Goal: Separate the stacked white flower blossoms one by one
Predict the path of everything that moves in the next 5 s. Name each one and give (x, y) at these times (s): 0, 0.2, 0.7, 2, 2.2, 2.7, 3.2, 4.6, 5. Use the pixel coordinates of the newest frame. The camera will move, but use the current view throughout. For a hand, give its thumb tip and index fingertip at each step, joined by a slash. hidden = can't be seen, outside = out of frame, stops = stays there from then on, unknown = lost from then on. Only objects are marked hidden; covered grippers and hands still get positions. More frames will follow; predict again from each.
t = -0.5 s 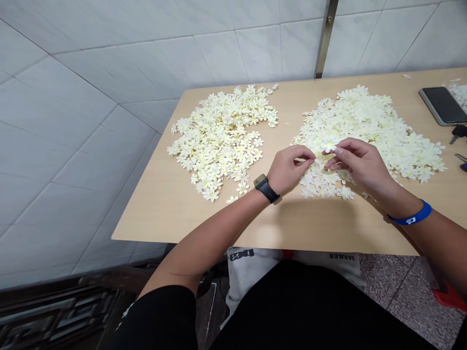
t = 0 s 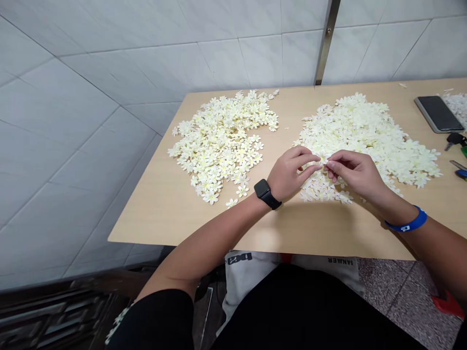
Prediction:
left hand: (322, 168)/(321, 162) (324, 171)/(323, 165) (325, 171)/(322, 168) (310, 159)/(309, 160) (321, 167)/(319, 163) (320, 168)/(320, 170) (321, 168)/(321, 171) (322, 171)/(321, 168) (321, 172)/(321, 171)

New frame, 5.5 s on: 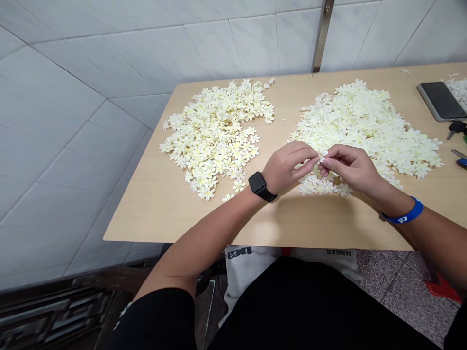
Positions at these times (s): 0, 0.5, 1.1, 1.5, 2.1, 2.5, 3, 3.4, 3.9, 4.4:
left hand: (319, 160)/(318, 163) (312, 156)/(307, 155) (321, 167)/(320, 166) (320, 164)/(320, 166) (321, 165)/(321, 164) (297, 143)/(301, 148) (321, 164)/(319, 159) (323, 164)/(321, 165) (325, 163)/(319, 165) (316, 158)/(311, 156)

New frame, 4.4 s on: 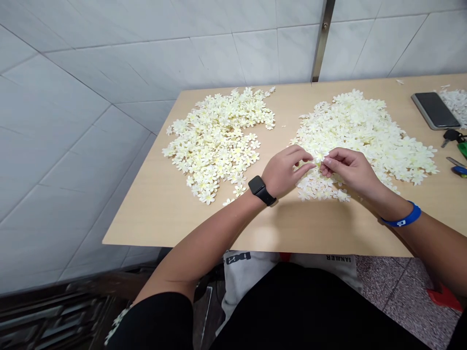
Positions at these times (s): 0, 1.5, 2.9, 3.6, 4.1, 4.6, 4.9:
left hand: (315, 164)/(311, 162) (310, 158)/(312, 160) (321, 169)/(317, 162) (325, 174)/(321, 171) (321, 170)/(321, 170) (318, 166)/(315, 162) (323, 172)/(322, 166)

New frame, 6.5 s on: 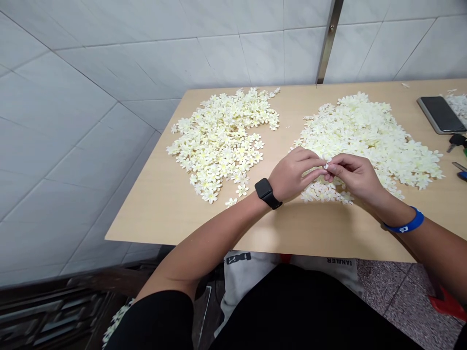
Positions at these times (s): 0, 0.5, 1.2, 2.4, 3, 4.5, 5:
left hand: (326, 173)/(327, 167) (324, 170)/(325, 171) (316, 170)/(312, 170) (312, 163)/(319, 154) (324, 176)/(337, 160) (319, 171)/(327, 158) (323, 172)/(319, 171)
right hand: (325, 167)/(327, 174) (324, 169)/(325, 175) (349, 143)/(355, 161) (323, 167)/(319, 164) (326, 168)/(320, 170) (328, 163)/(322, 163) (325, 165)/(321, 164)

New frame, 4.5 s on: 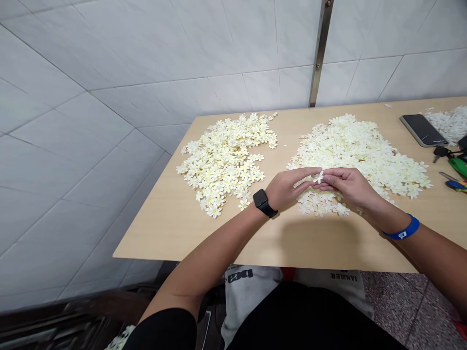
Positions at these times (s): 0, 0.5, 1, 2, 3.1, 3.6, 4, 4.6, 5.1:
left hand: (314, 184)/(321, 172) (318, 185)/(315, 184) (313, 180)/(309, 184) (316, 183)/(312, 186) (315, 183)/(312, 186) (313, 184)/(311, 188) (321, 186)/(316, 189) (319, 186)/(313, 189) (317, 185)/(312, 189)
right hand: (321, 177)/(317, 177) (319, 179)/(316, 177) (316, 180)/(315, 178) (319, 179)/(319, 187) (321, 180)/(316, 179) (320, 182)/(314, 174) (321, 182)/(318, 181) (320, 186)/(318, 186) (321, 185)/(321, 190)

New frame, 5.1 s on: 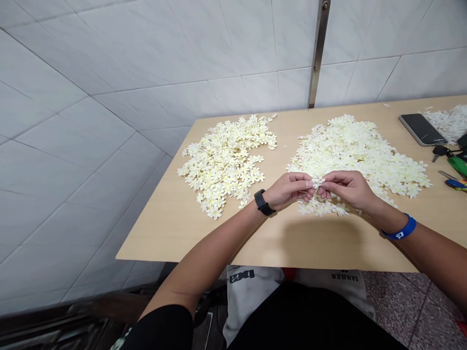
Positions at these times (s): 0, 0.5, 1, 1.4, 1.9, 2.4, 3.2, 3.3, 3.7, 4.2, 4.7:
left hand: (316, 186)/(311, 189) (316, 183)/(311, 186) (317, 184)/(312, 186) (315, 186)/(313, 193) (319, 192)/(314, 189) (312, 188)/(317, 191) (318, 191)/(317, 190) (316, 190)/(317, 190) (318, 184)/(321, 184) (321, 190)/(321, 188) (318, 187)/(323, 185)

